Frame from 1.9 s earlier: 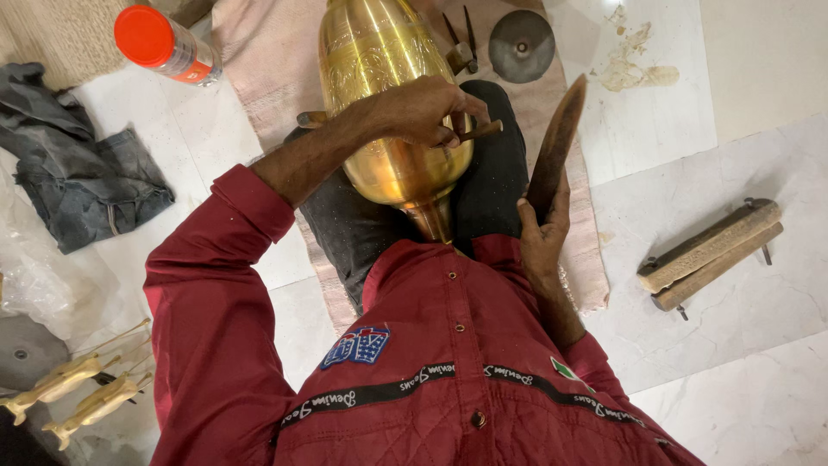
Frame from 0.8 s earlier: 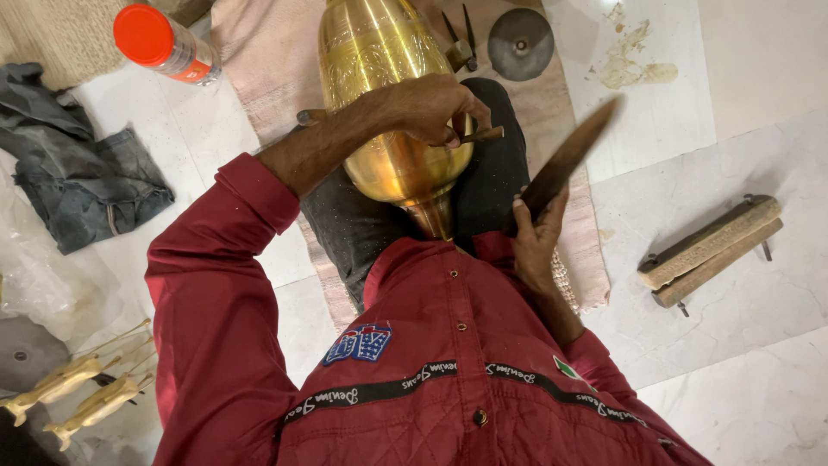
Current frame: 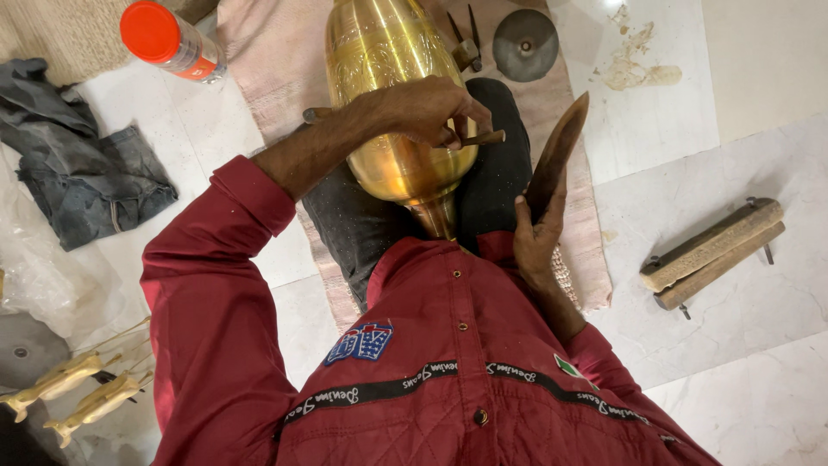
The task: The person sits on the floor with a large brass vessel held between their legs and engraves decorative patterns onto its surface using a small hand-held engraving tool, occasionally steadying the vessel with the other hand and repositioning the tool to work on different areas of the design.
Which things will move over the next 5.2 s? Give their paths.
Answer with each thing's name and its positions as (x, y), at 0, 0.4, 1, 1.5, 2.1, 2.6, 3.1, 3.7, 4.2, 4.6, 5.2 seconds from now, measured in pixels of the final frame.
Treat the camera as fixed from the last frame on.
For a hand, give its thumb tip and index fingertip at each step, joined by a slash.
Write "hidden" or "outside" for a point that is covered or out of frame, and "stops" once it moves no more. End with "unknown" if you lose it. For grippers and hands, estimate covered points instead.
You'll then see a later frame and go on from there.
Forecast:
wooden striking stick: (555, 158) (552, 162) (571, 161) (517, 159) (557, 171) (519, 154) (534, 166) (513, 156) (522, 155) (515, 148) (549, 148)
small metal engraving chisel: (481, 140) (484, 141) (482, 147) (477, 148) (479, 150) (475, 150) (473, 149) (466, 152) (464, 151) (465, 148) (456, 143)
left hand: (458, 150)/(489, 135) (459, 148)/(492, 133) (458, 153)/(489, 142) (458, 155)/(487, 145) (456, 157)/(487, 142) (456, 155)/(486, 140) (455, 153)/(484, 141) (445, 156)/(474, 138) (439, 157)/(468, 138) (438, 155)/(468, 136) (427, 147)/(453, 138)
right hand: (519, 197)/(559, 163) (515, 200)/(553, 165) (520, 198)/(568, 168) (512, 199)/(535, 163) (520, 192)/(563, 163) (515, 193)/(537, 158) (518, 193)/(548, 163) (515, 200)/(531, 166) (520, 195)/(540, 164) (525, 192)/(548, 160) (528, 179)/(561, 141)

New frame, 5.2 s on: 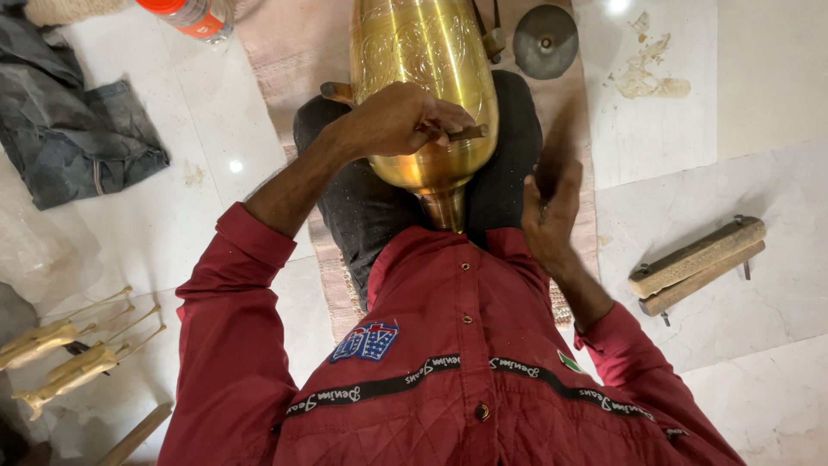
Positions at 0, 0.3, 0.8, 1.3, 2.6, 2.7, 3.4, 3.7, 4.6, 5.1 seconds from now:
wooden striking stick: (559, 149) (503, 123) (495, 101) (465, 74) (538, 60) (536, 55) outside outside outside (479, 37)
small metal engraving chisel: (466, 135) (459, 133) (447, 124) (421, 113) (324, 106) (363, 94) (400, 59) (400, 62) (402, 61) (404, 50)
left hand: (436, 136)/(464, 130) (440, 136)/(462, 121) (432, 133)/(448, 106) (419, 133)/(420, 101) (328, 92)/(297, 83) (373, 81)/(352, 66) (415, 69)/(384, 39) (413, 72)/(382, 41) (416, 74)/(389, 43) (407, 56)/(396, 18)
right hand: (534, 178)/(572, 143) (531, 176)/(533, 133) (543, 154)/(536, 107) (530, 122)/(513, 69) (518, 106)/(527, 98) (528, 108)/(540, 67) (532, 16)/outside outside (501, 9)/outside (539, 74)/(514, 25)

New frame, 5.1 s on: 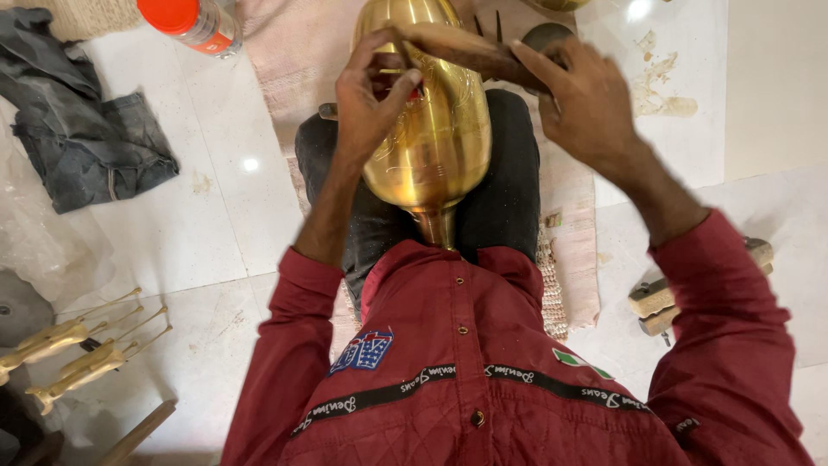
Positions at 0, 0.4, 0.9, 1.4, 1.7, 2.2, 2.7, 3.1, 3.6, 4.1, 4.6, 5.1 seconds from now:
wooden striking stick: (481, 54) (510, 120) (504, 130) (561, 120) (538, 98) (564, 82) (560, 69) (554, 70) (510, 57) (509, 33) (513, 20) (468, 18)
small metal engraving chisel: (408, 65) (465, 84) (469, 94) (477, 97) (477, 89) (471, 84) (458, 77) (466, 82) (462, 76) (443, 64) (423, 65) (407, 77)
left hand: (410, 71)/(400, 34) (452, 93)/(481, 66) (451, 105)/(485, 76) (456, 106)/(485, 85) (454, 102)/(481, 77) (450, 96)/(480, 65) (448, 89)/(471, 57) (444, 91)/(475, 70) (446, 90)/(464, 64) (433, 85)/(446, 47) (427, 87)/(422, 45) (417, 97)/(398, 62)
right hand: (541, 92)/(515, 44) (521, 161)/(528, 116) (521, 179)/(526, 135) (538, 168)/(566, 134) (542, 159)/(555, 113) (547, 135)/(575, 84) (551, 115)/(579, 63) (540, 114)/(574, 63) (541, 104)/(543, 58) (557, 76)/(537, 19) (536, 39)/outside (512, 32)/(473, 4)

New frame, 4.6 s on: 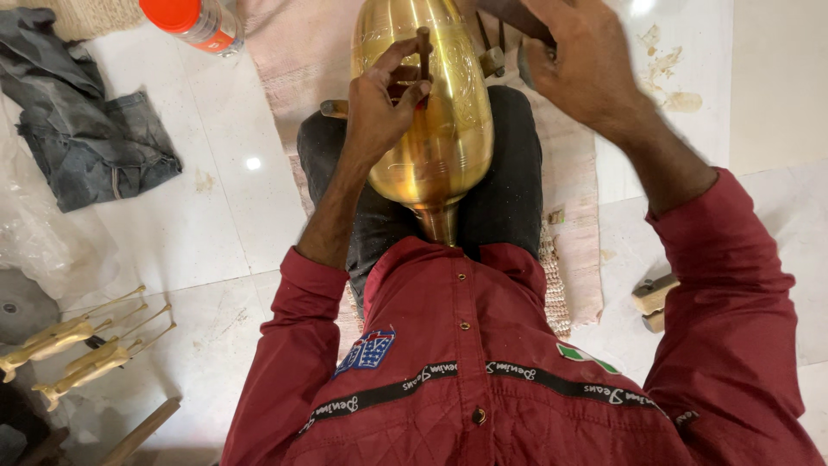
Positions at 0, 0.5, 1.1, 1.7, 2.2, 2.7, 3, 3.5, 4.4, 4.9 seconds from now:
wooden striking stick: (515, 16) (470, 13) (412, 34) (415, 58) (396, 72) (386, 89) (416, 89) (404, 93) (428, 71) (430, 42)
small metal engraving chisel: (424, 62) (409, 74) (400, 87) (403, 100) (400, 104) (402, 116) (403, 122) (405, 121) (412, 105) (417, 89)
left hand: (428, 84)/(423, 42) (419, 94)/(399, 59) (413, 102)/(383, 74) (415, 110)/(383, 91) (418, 112)/(386, 92) (418, 117)/(389, 99) (420, 119)/(395, 101) (422, 119)/(400, 99) (426, 111)/(408, 94) (428, 108)/(410, 77)
right hand: (538, 35)/outside (514, 28)/outside (498, 49)/(437, 15) (463, 58)/(430, 36) (464, 71)/(431, 54) (458, 87)/(412, 67) (462, 101)/(425, 79) (459, 96)/(420, 76) (488, 76)/(451, 53) (530, 56)/(476, 32)

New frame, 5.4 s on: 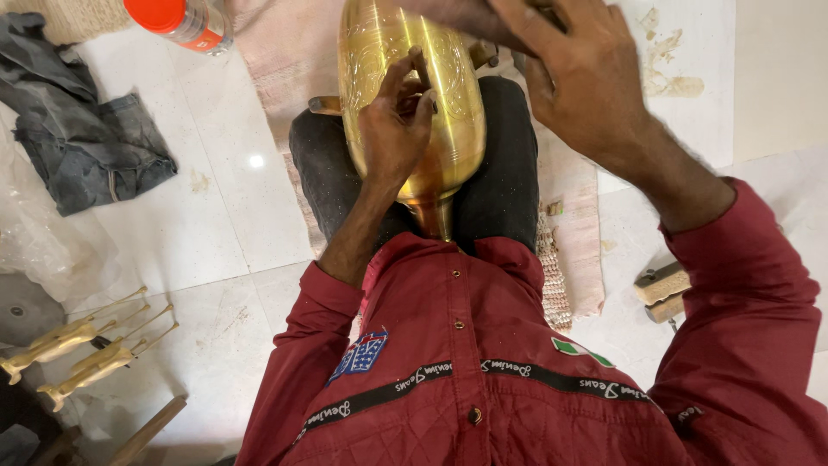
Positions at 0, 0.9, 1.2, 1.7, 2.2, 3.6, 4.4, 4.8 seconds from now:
wooden striking stick: (472, 17) (540, 34) (562, 57) (521, 72) (543, 106) (502, 77) (521, 23) (509, 24)
small metal engraving chisel: (422, 74) (448, 66) (453, 73) (465, 85) (476, 97) (411, 70) (421, 65) (418, 64)
left hand: (430, 95)/(415, 55) (443, 87)/(451, 46) (443, 86)/(456, 48) (450, 98)/(469, 60) (458, 110)/(485, 83) (418, 90)/(416, 58) (423, 86)/(421, 38) (419, 88)/(417, 43)
right hand: (545, 50)/(503, 8) (573, 70)/(561, 13) (568, 94)/(576, 27) (557, 132)/(555, 78) (542, 170)/(561, 121) (545, 130)/(537, 80) (540, 49)/outside (526, 38)/outside

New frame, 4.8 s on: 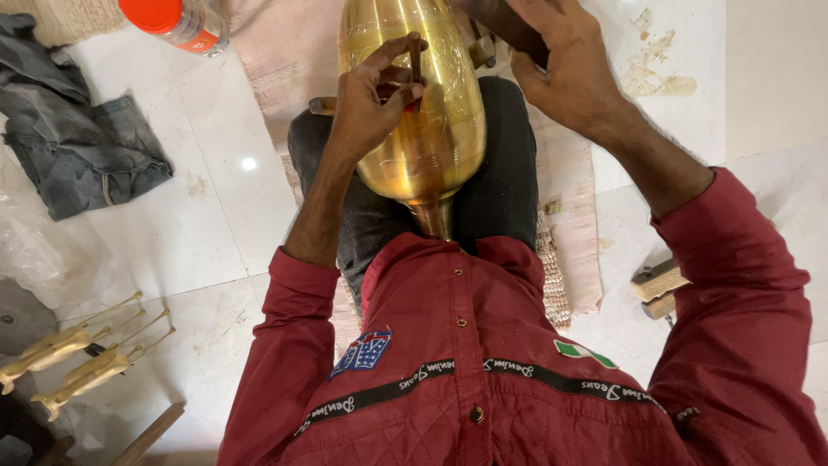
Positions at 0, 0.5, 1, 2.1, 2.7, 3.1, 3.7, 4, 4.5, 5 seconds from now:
wooden striking stick: (507, 25) (469, 12) (443, 17) (396, 33) (402, 62) (407, 70) (379, 90) (411, 97) (403, 114) (421, 95)
small metal engraving chisel: (415, 65) (409, 77) (407, 75) (400, 91) (399, 101) (401, 108) (400, 117) (402, 128) (404, 140) (384, 141)
left hand: (416, 89)/(414, 44) (414, 94)/(402, 50) (413, 95)/(396, 50) (411, 106)/(386, 70) (412, 111)/(383, 80) (412, 117)/(378, 94) (415, 121)/(386, 103) (417, 125)/(396, 111) (418, 130)/(399, 116) (393, 115)/(375, 100)
right hand: (524, 39)/outside (515, 36)/outside (505, 45)/(462, 1) (498, 46)/(445, 18) (481, 53)/(434, 39) (475, 63)/(434, 47) (460, 87)/(413, 69) (448, 102)/(418, 79) (449, 110)/(417, 95) (497, 104)/(461, 83)

